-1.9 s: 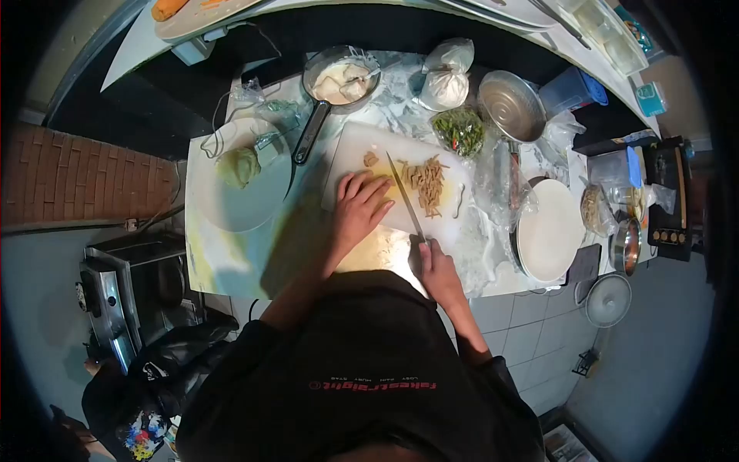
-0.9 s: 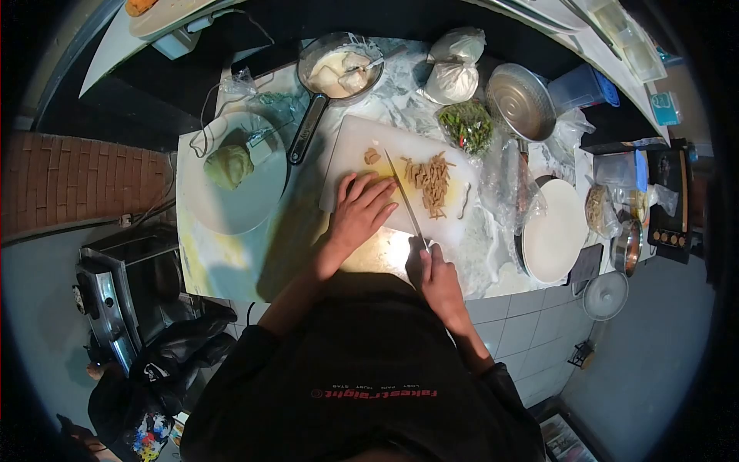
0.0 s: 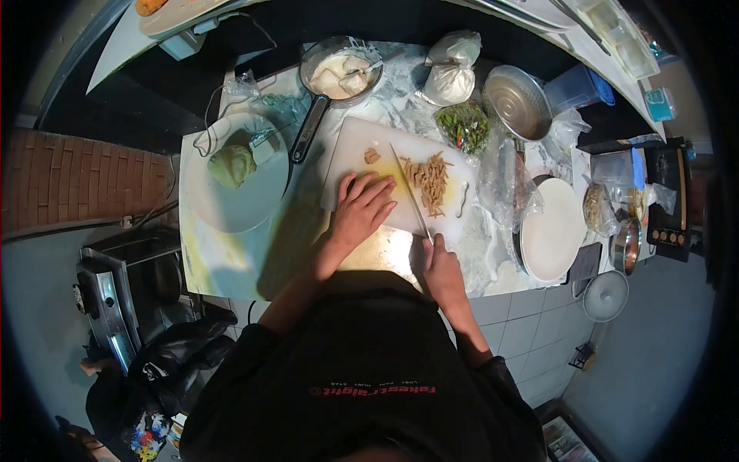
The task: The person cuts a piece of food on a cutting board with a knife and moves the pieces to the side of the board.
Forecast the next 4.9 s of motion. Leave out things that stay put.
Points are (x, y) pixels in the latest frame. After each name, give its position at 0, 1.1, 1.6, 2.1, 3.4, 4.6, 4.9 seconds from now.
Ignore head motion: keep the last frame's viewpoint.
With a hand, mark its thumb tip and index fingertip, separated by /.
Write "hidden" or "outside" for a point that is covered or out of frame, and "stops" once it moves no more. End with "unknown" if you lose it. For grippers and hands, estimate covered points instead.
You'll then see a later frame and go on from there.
kitchen knife with black handle: (415, 199) (404, 200) (405, 197) (407, 203) (417, 202) (422, 205) (430, 204)
left hand: (392, 204)/(391, 185) (391, 203)/(392, 187) (390, 204)/(391, 186) (394, 206)/(392, 187) (396, 209)/(395, 188) (378, 173)/(378, 158) (375, 164)/(374, 157)
right hand: (426, 242)/(434, 240) (420, 250)/(430, 249) (421, 243)/(428, 242) (423, 250)/(429, 250) (432, 250)/(437, 250) (437, 254)/(439, 250) (443, 254)/(442, 253)

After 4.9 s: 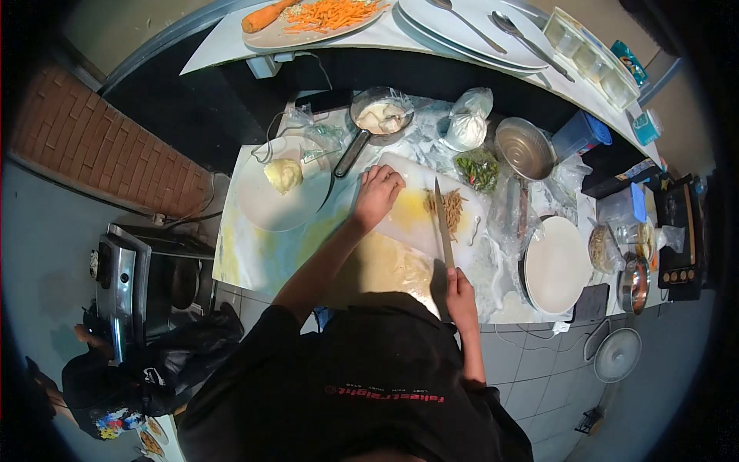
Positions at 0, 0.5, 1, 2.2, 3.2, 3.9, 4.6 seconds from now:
kitchen knife with black handle: (443, 226) (452, 232) (436, 235) (425, 232) stops
small brown food piece: hidden (388, 206) (411, 212) (414, 217) stops
left hand: (401, 189)/(401, 183) (384, 185)/(383, 180) (411, 218)/(409, 214) (411, 238)/(413, 222) stops
right hand: (451, 269)/(451, 273) (455, 271)/(450, 280) (448, 272)/(446, 280) (434, 270)/(437, 272) (434, 273)/(435, 275) (432, 263)/(435, 269) (433, 270)/(439, 274)

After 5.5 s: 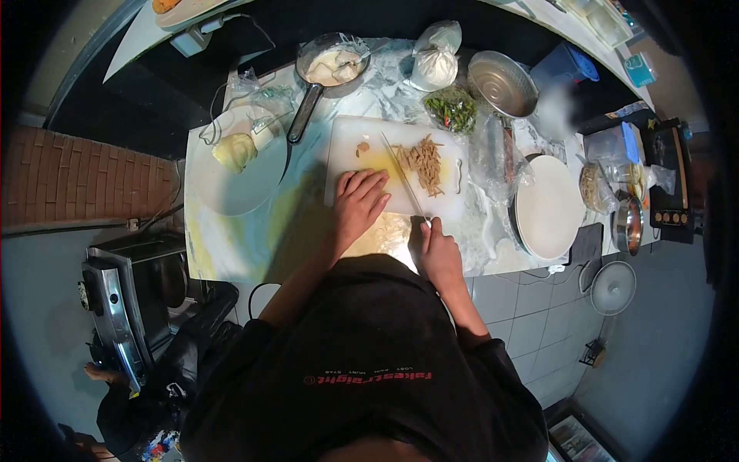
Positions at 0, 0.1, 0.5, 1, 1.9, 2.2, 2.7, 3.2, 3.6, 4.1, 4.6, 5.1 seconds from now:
small brown food piece: (385, 173) (384, 173) (384, 174) (384, 173) (386, 174) (377, 174) (361, 175) (361, 175) (361, 175) (370, 175) (380, 175) (384, 175)
right hand: (424, 226)/(434, 226) (423, 227)/(432, 228) (416, 230)/(422, 232) (415, 228)/(421, 231) (424, 226)/(434, 228) (425, 229)/(433, 234) (420, 233)/(426, 235) (429, 228)/(434, 230) (424, 232)/(428, 235) (429, 230)/(432, 236) (424, 232)/(428, 235) (416, 232)/(419, 236)

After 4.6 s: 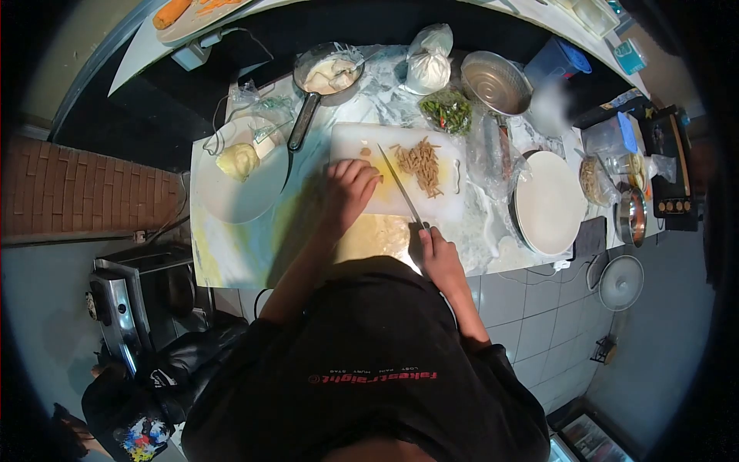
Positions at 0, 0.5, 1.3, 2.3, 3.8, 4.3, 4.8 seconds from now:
left hand: (375, 180)/(375, 171) (383, 197)/(383, 182) (384, 199)/(383, 183) (384, 200)/(383, 183) (384, 200)/(382, 185) (392, 185)/(396, 175) (364, 157)/(359, 148)
right hand: (424, 232)/(428, 236) (416, 233)/(420, 237) (414, 234)/(419, 239) (421, 230)/(433, 231) (409, 229)/(419, 232) (431, 228)/(437, 231) (422, 231)/(427, 234)

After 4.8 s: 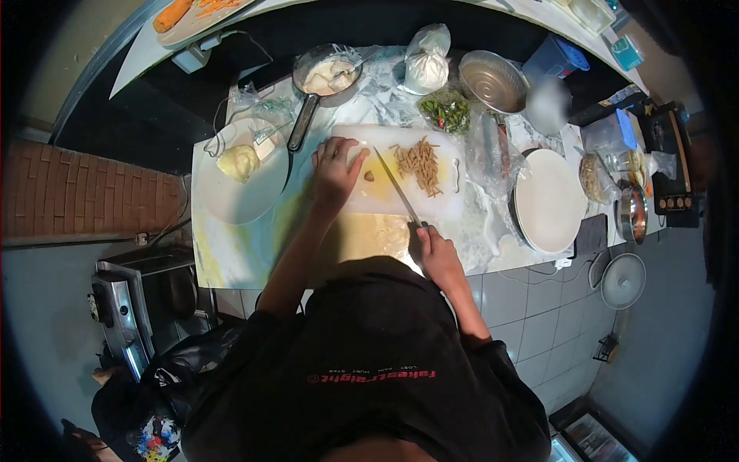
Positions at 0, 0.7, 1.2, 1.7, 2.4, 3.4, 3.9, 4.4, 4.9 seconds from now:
left hand: (363, 156)/(358, 147) (368, 155)/(362, 152) (373, 178)/(370, 173) (379, 176)/(377, 170) (378, 193)/(379, 177) stops
right hand: (422, 229)/(427, 233) (429, 230)/(432, 236) (423, 233)/(426, 240) (420, 229)/(425, 234) (415, 227)/(420, 232) (415, 225)/(419, 231) (411, 225)/(416, 231) (409, 222)/(417, 227) (415, 225)/(421, 228)

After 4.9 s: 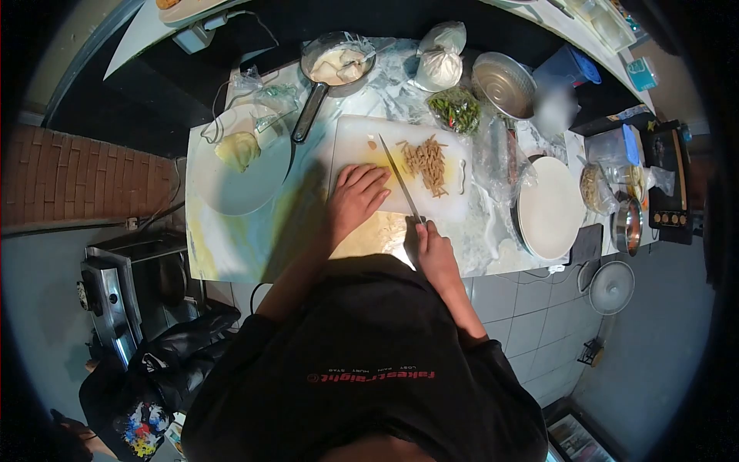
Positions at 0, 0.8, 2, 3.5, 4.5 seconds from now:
thin tan food slice: (372, 144) (372, 144) (370, 147) (381, 162) (383, 165)
left hand: (386, 193)/(386, 176) (385, 191)/(387, 174) (371, 165)/(374, 151) (385, 186)/(385, 168) (385, 189)/(386, 170)

